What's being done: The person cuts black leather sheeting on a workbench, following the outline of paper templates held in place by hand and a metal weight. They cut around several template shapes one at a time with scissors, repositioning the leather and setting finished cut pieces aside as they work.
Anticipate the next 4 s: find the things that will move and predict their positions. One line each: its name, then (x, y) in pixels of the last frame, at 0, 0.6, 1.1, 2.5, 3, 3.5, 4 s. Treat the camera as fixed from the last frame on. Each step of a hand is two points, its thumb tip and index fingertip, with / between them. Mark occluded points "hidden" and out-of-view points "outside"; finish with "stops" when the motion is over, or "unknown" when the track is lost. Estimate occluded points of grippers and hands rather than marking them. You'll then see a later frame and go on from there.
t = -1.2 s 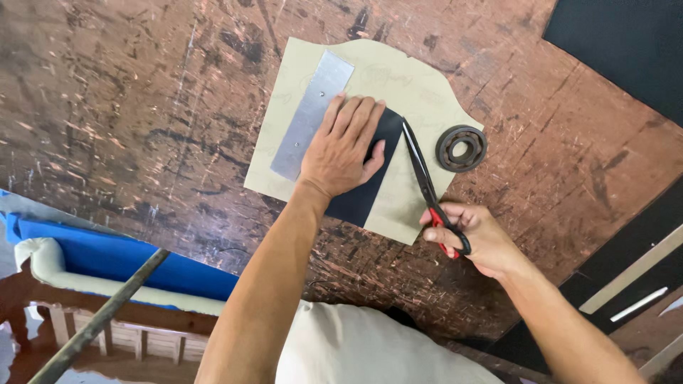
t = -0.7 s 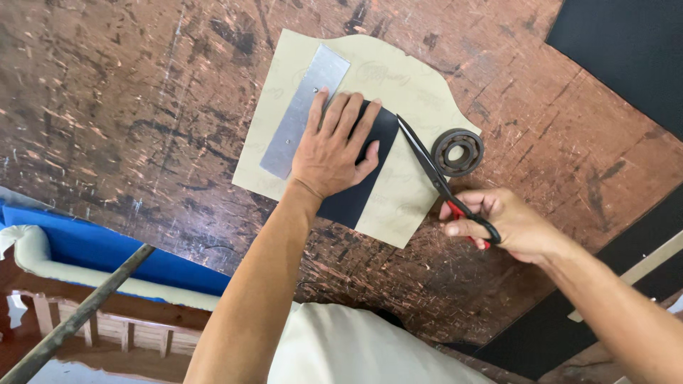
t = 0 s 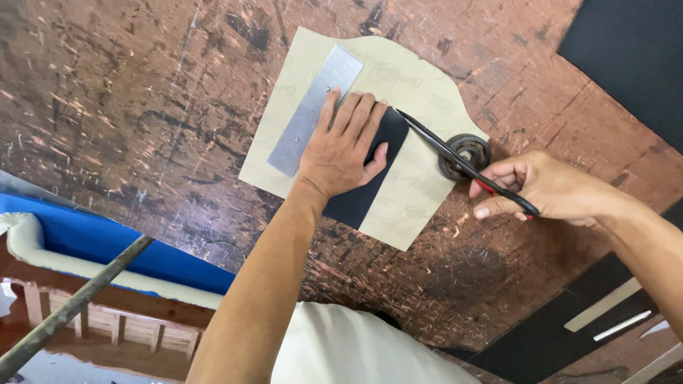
scissors with red and black handles: (470, 170) (468, 169) (432, 183) (497, 108) (494, 107) (477, 147) (473, 145)
right hand: (474, 213)/(474, 200) (471, 212)/(470, 199) (427, 224)/(427, 209) (546, 138)/(526, 127) (533, 142)/(521, 124) (494, 192)/(491, 173) (481, 192)/(483, 173)

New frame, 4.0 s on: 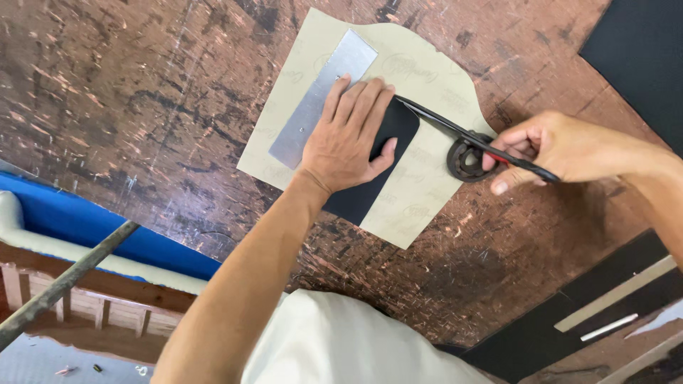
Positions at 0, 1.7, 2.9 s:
scissors with red and black handles: (481, 144) hidden (376, 241)
left hand: (391, 140)/(384, 86) (361, 99)/(386, 69) (352, 102)/(374, 76)
right hand: (487, 193)/(489, 173) (512, 185)/(516, 162) (350, 278)/(355, 266)

